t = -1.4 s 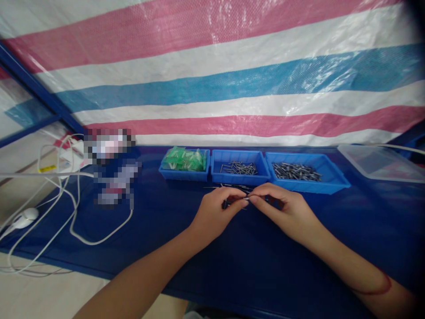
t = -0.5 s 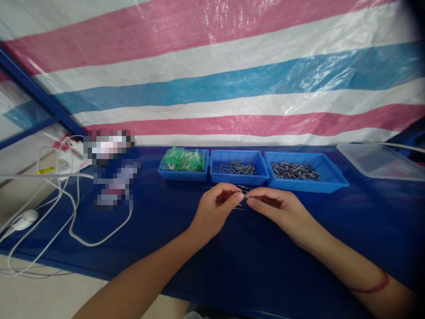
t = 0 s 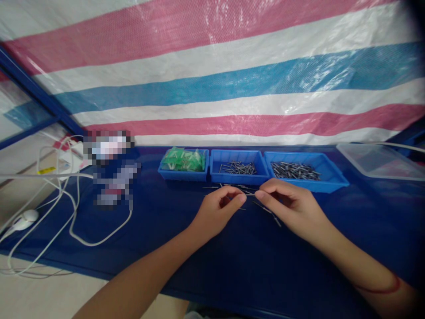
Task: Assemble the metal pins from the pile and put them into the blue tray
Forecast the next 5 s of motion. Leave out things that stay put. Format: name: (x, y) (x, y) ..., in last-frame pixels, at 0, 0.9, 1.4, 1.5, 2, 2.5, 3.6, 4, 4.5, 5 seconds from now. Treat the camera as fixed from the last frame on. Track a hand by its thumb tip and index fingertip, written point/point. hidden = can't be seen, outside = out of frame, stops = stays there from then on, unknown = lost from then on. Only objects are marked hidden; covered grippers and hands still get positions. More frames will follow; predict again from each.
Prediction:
thin metal pin: hidden (238, 198) (247, 198) (247, 198) (246, 199) (247, 197) hidden hidden hidden hidden
thin metal pin: hidden (262, 207) (262, 207) (262, 207) (262, 207) (262, 207) (262, 207) (260, 205) (257, 201) (254, 198)
left hand: (246, 198)/(245, 198) (239, 201)/(239, 200) (248, 201)/(247, 199) (248, 202)/(246, 196) (245, 197)/(243, 198) (246, 198)/(244, 197) (251, 211)/(253, 208) (269, 243)/(281, 233) (258, 224)/(266, 223) (249, 201)/(257, 194)
right hand: (258, 193)/(260, 201) (268, 185)/(263, 184) (250, 199)/(246, 199) (251, 198)/(248, 200) (247, 202)/(244, 208) (246, 202)/(246, 204) (300, 163)/(302, 164) (297, 165)/(296, 163) (277, 181)/(271, 181) (256, 204)/(249, 204)

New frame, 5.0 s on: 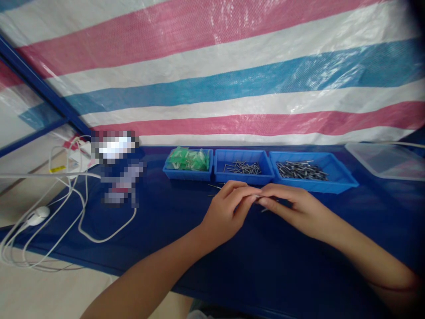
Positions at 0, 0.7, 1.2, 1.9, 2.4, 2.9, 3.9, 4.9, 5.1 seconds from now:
thin metal pin: (258, 197) (257, 197) (281, 162) hidden hidden hidden hidden hidden hidden
thin metal pin: hidden hidden hidden hidden (243, 205) (252, 196) (254, 203) hidden hidden
left hand: (254, 200)/(262, 193) (259, 202)/(256, 200) (250, 206)/(248, 196) (242, 207)/(245, 203) (238, 204)/(235, 203) (249, 196)/(247, 197) (262, 211)/(261, 210) (221, 219)/(226, 201) (221, 215)/(229, 211)
right hand: (261, 203)/(254, 204) (263, 202)/(260, 200) (289, 173)/(287, 175) (292, 170)/(290, 169) (276, 181)/(274, 181) (258, 202)/(254, 202) (259, 206)/(257, 206) (299, 166)/(298, 163) (293, 169)/(291, 165)

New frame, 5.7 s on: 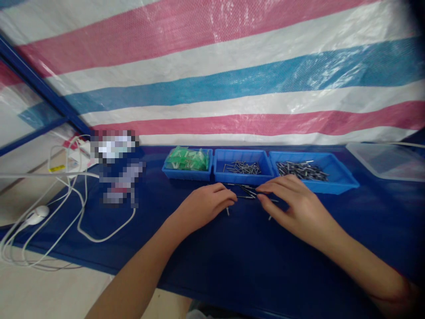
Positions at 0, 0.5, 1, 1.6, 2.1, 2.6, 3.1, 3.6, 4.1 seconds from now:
thin metal pin: (228, 210) (249, 198) (252, 201) (249, 197) (254, 199) (255, 193) hidden hidden hidden
thin metal pin: hidden hidden hidden hidden hidden hidden hidden (232, 209) (241, 207)
left hand: (234, 204)/(238, 205) (246, 204)/(245, 204) (252, 206)/(253, 205) (248, 199)/(249, 195) (253, 205)/(253, 204) (251, 203)/(251, 196) (226, 204)/(235, 202) (231, 209)/(233, 208) (245, 201)/(245, 194)
right hand: (260, 198)/(256, 194) (256, 201)/(252, 200) (254, 208)/(250, 201) (252, 204)/(250, 205) (255, 202)/(252, 199) (264, 196)/(256, 190) (293, 171)/(288, 163) (254, 205)/(248, 204) (246, 208)/(243, 215)

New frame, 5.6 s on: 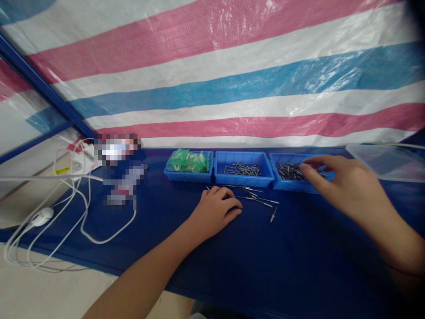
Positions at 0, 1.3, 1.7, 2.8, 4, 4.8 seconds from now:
thin metal pin: hidden (250, 206) (250, 206) hidden (250, 218) (257, 200)
left hand: (241, 212)/(241, 209) (242, 193)/(240, 193) (248, 201)/(244, 199) (252, 204)/(249, 203) (252, 221)/(248, 218) (253, 205)/(251, 206)
right hand: (304, 168)/(305, 165) (258, 202)/(253, 202) (260, 196)/(258, 197) (262, 199)/(258, 200) (294, 173)/(292, 171) (260, 197)/(258, 199)

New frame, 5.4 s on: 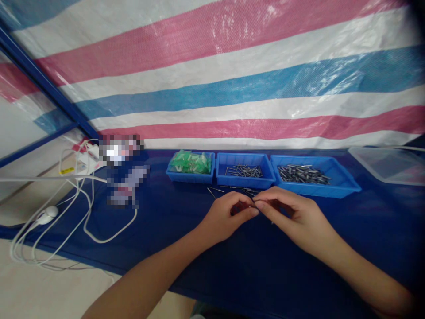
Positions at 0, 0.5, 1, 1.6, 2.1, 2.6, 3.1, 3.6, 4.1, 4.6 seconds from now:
thin metal pin: (255, 204) (293, 163) hidden hidden hidden hidden hidden hidden hidden hidden
thin metal pin: (275, 218) (275, 218) (274, 214) (274, 211) (267, 191) (270, 191) (270, 193) (274, 175) hidden hidden
left hand: (259, 212)/(254, 210) (274, 232)/(275, 222) (289, 241)/(293, 236) (267, 215)/(273, 211) (269, 198)/(267, 197) (272, 200)/(271, 197) (275, 202)/(273, 201) (271, 204)/(266, 196) (231, 214)/(228, 201) (223, 206)/(224, 205)
right hand: (259, 205)/(253, 204) (302, 171)/(300, 174) (304, 168)/(308, 161) (293, 176)/(290, 172) (269, 194)/(267, 193) (270, 195)/(269, 193) (272, 196)/(268, 194) (285, 181)/(281, 182) (295, 174)/(295, 169) (291, 176)/(290, 174)

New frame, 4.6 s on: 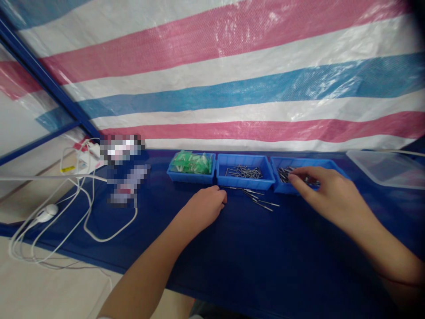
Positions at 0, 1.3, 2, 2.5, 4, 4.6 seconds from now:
thin metal pin: hidden (212, 195) (257, 200) (258, 201) hidden hidden
left hand: (223, 206)/(224, 205) (210, 195)/(213, 194) (260, 206)/(256, 206) (262, 209)/(257, 206) (251, 204)/(252, 203) (258, 195)/(261, 196)
right hand: (291, 178)/(290, 175) (285, 182)/(285, 183) (260, 202)/(258, 203) (263, 204)/(260, 205) (274, 190)/(272, 191) (262, 205)/(256, 202)

